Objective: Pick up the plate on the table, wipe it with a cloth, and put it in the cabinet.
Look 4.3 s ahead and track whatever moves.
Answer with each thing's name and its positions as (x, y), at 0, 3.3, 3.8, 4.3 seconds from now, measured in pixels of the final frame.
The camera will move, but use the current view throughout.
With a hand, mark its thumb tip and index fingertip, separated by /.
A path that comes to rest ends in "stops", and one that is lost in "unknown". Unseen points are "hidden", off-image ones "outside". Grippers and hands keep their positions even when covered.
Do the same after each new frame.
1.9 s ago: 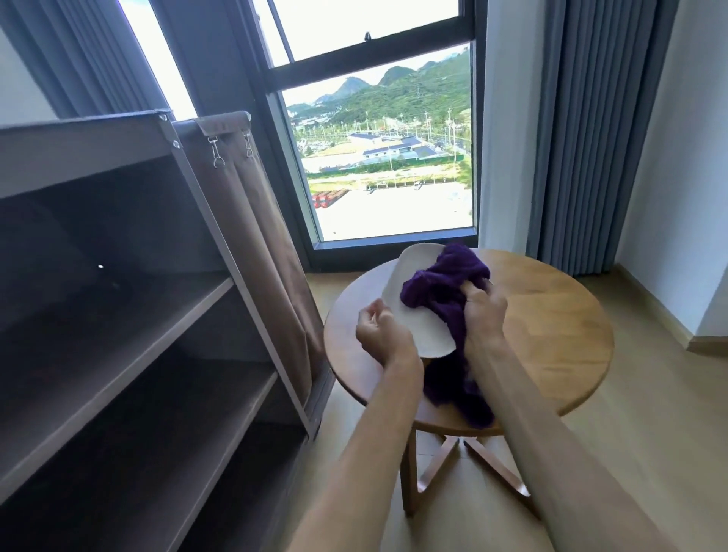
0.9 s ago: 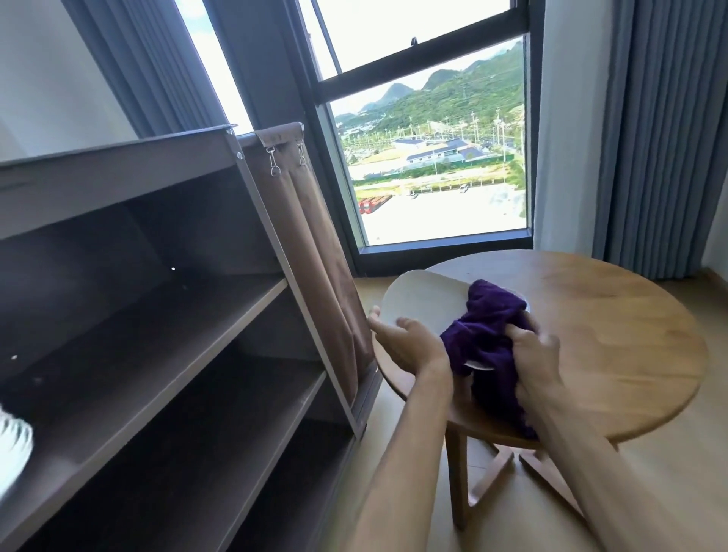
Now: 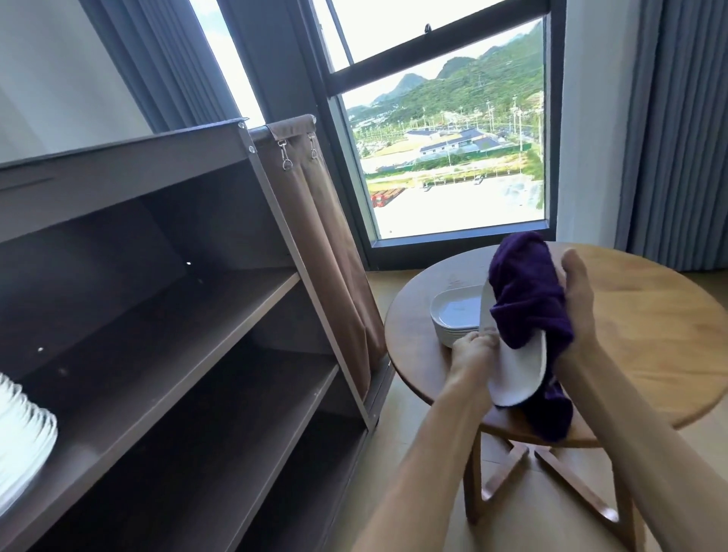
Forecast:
white oblong plate: (512, 347) hidden (500, 297) (495, 269)
purple cloth: (532, 313) hidden hidden (566, 332)

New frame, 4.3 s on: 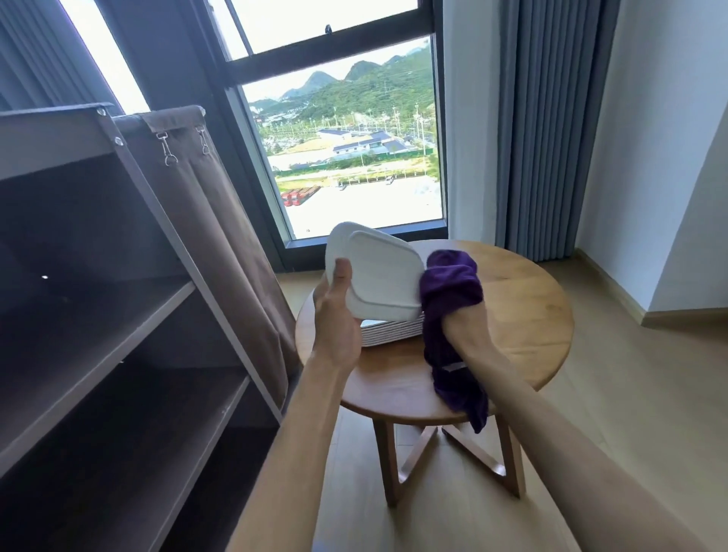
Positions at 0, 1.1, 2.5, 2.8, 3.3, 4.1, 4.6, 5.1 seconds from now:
white oblong plate: (377, 272) (311, 300) outside outside outside stops
white oblong plate: (401, 298) (401, 298) (401, 298) (401, 298) (401, 298) (380, 297) (364, 296) (391, 286)
purple cloth: (453, 321) (455, 345) (455, 345) (455, 345) (455, 345) (455, 345) (453, 357) (389, 317)
left hand: (345, 249)/(358, 248) (310, 332)/(252, 282) outside outside (227, 324)/(218, 308) (336, 315)/(337, 319) (331, 312)/(338, 302) (344, 272)/(377, 275)
right hand: (442, 292)/(442, 292) (365, 291)/(349, 281) (13, 339)/(55, 363) (26, 337)/(58, 339) (270, 285)/(270, 279) (429, 305)/(442, 303) (458, 309)/(468, 307) (367, 265)/(366, 256)

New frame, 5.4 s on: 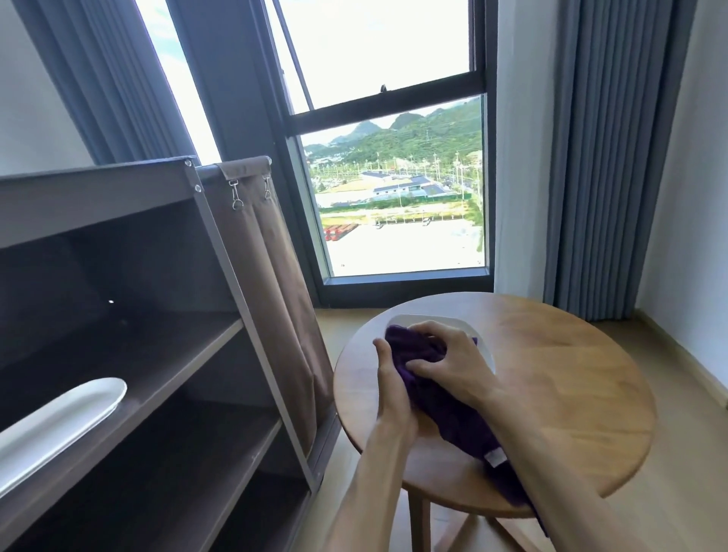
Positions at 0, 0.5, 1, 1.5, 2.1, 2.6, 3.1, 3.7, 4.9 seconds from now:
white oblong plate: (438, 353) (426, 375) (402, 398) (403, 409) (408, 378) (380, 339) (418, 332) (398, 341) (403, 346)
purple cloth: (449, 401) (441, 419) (444, 440) (433, 458) (447, 425) (410, 378) (429, 363) (453, 361) (451, 372)
left hand: (382, 335)/(428, 341) (367, 365)/(393, 350) (361, 389)/(385, 378) (348, 400)/(375, 387) (370, 382)/(367, 367) (359, 359)/(376, 345) (380, 356)/(388, 343) (381, 357)/(366, 345) (367, 351)/(356, 331)
right hand: (409, 363)/(402, 332) (384, 364)/(388, 345) (392, 379)/(392, 369) (372, 413)/(366, 394) (441, 352)/(446, 338) (404, 357)/(444, 341) (410, 355)/(420, 345) (431, 351)/(437, 341) (429, 355)/(434, 345)

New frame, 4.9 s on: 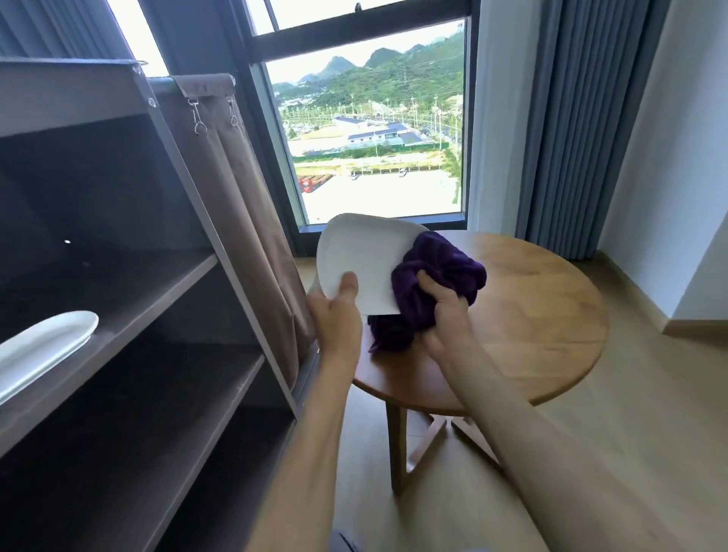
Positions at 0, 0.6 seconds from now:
purple cloth: (432, 282) (412, 266)
left hand: (349, 272)/(337, 252) (351, 256)/(364, 246)
right hand: (410, 277)/(414, 271) (388, 261)/(397, 253)

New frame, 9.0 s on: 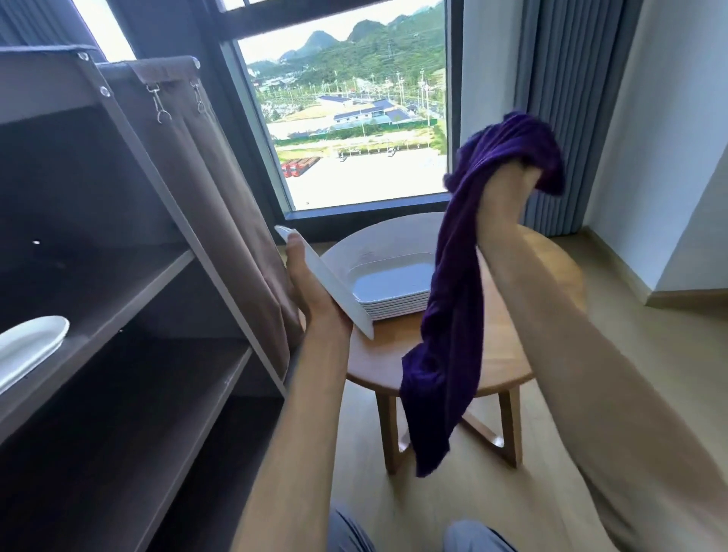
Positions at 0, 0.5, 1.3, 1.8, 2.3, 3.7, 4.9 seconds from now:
white oblong plate: (328, 282) (357, 272) (189, 281) outside outside (26, 356) (26, 356)
purple cloth: (461, 279) (457, 350) (454, 323) (454, 323) (454, 323) (454, 323) (450, 329)
left hand: (301, 235)/(322, 249) (372, 226)/(355, 233) (146, 280)/(108, 283) outside outside (168, 324)/(147, 314) (335, 286)/(343, 290)
right hand: (515, 147)/(502, 140) (433, 244)/(443, 264) (239, 227)/(235, 241) (20, 254)/(17, 284) outside/(8, 320) (183, 271)/(183, 265) (474, 241)/(475, 247)

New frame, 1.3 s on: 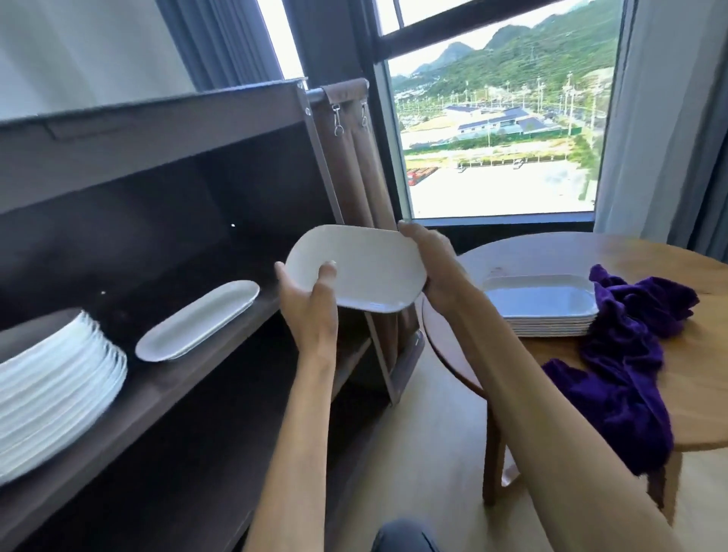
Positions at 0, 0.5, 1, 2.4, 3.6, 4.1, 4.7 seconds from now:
white oblong plate: (356, 267) (199, 290) (185, 305) (208, 309) stops
white oblong plate: (538, 297) (538, 297) (538, 297) (538, 297) (538, 297) (520, 290) (525, 272)
purple cloth: (623, 359) (623, 359) (623, 359) (623, 359) (608, 360) (598, 357) (591, 355)
left hand: (331, 261)/(298, 260) (209, 326)/(156, 321) (181, 329)/(130, 343) (333, 300)/(318, 289) (467, 294)/(475, 299) (466, 285)/(470, 288) (506, 246)/(537, 250)
right hand: (402, 226)/(395, 238) (252, 231)/(243, 252) (219, 246)/(228, 277) (346, 259)/(345, 254) (649, 268)/(648, 275) (608, 266)/(601, 276) (562, 277)/(548, 277)

